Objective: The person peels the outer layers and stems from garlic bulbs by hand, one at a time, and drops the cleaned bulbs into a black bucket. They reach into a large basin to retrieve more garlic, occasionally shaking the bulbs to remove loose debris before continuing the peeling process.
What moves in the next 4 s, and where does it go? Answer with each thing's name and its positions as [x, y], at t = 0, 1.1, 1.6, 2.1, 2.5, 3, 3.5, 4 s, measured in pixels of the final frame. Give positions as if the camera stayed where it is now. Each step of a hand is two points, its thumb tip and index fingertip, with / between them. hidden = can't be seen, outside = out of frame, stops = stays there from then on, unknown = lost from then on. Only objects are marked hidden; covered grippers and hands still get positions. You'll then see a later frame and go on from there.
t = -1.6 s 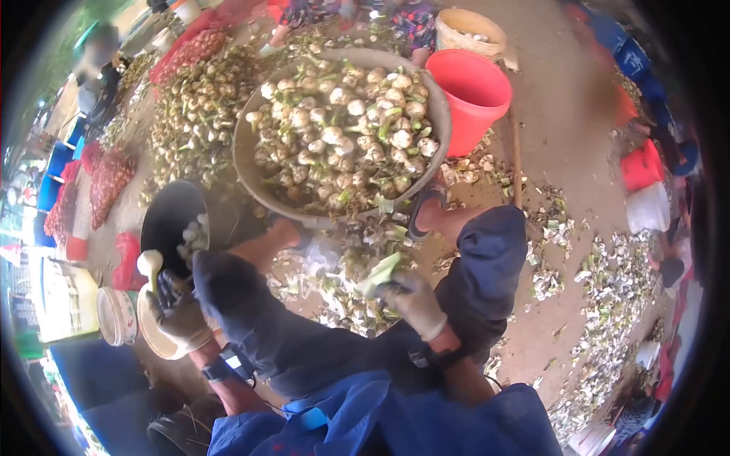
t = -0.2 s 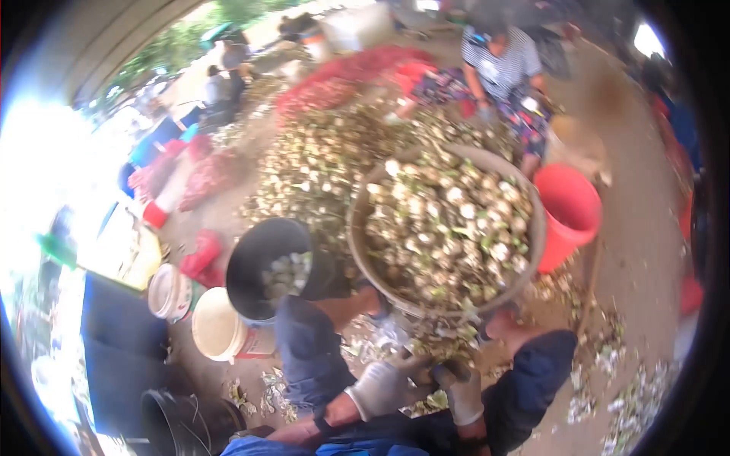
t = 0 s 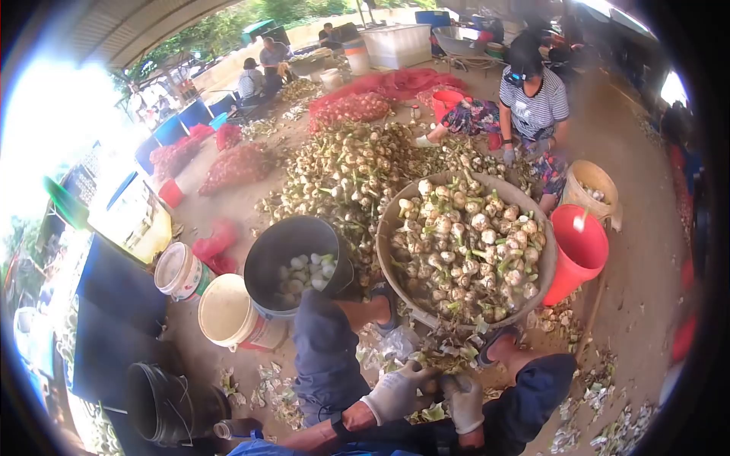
garlic bulb with stem: [433, 383] [446, 385] [428, 382] [409, 341] [443, 369] [446, 371] [431, 376] [430, 375]
garlic outer peel: hidden [472, 388] [462, 389] [432, 387] hidden hidden hidden hidden
left hand: [432, 398]/[441, 368] [441, 377]/[444, 364] [433, 373]/[437, 360] [393, 339]/[398, 329] [425, 372]/[431, 358] [429, 373]/[440, 362] [419, 367]/[421, 360] [418, 375]/[428, 367]
right hand: [444, 380]/[443, 378] [478, 389]/[477, 373] [465, 393]/[466, 378] [442, 401]/[447, 391] [438, 384]/[461, 364] [455, 381]/[463, 373] [450, 380]/[452, 373] [443, 382]/[448, 371]

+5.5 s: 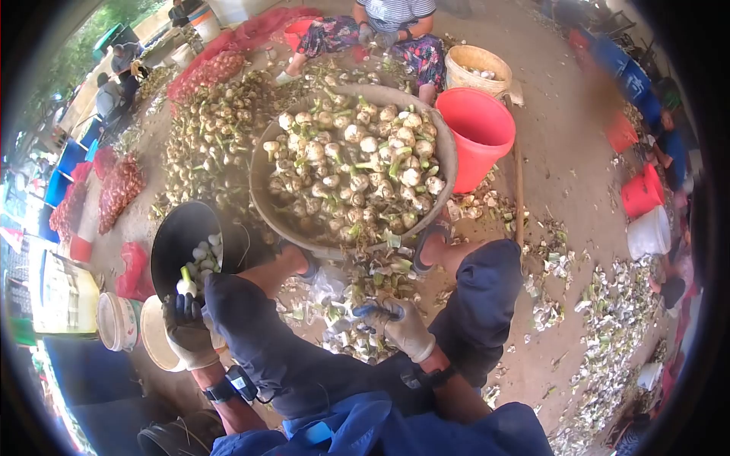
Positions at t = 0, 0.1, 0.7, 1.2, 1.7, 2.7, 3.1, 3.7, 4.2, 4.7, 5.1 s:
garlic bulb with stem: hidden hidden hidden [331, 228] [366, 303] [385, 316] [373, 321] [366, 321] [358, 330] [357, 336] [287, 295]
garlic outer peel: hidden hidden hidden hidden hidden hidden hidden hidden [393, 330] [383, 339] [358, 358]
left hand: [168, 301]/[175, 288] [175, 277]/[182, 264] [295, 164]/[294, 158] [310, 229]/[314, 218] [361, 333]/[352, 300] [393, 341]/[384, 294] [378, 342]/[369, 297] [340, 316]/[370, 301] [345, 319]/[372, 306] [363, 319]/[360, 319] [308, 299]/[306, 296]
right hand: [364, 314]/[360, 310] [365, 309]/[360, 305] [359, 303]/[359, 296] [374, 303]/[380, 282] [370, 318]/[372, 311] [391, 311]/[398, 312] [397, 321]/[393, 306] [392, 317]/[393, 302] [400, 332]/[393, 315] [391, 339]/[382, 323] [379, 359]/[370, 348]

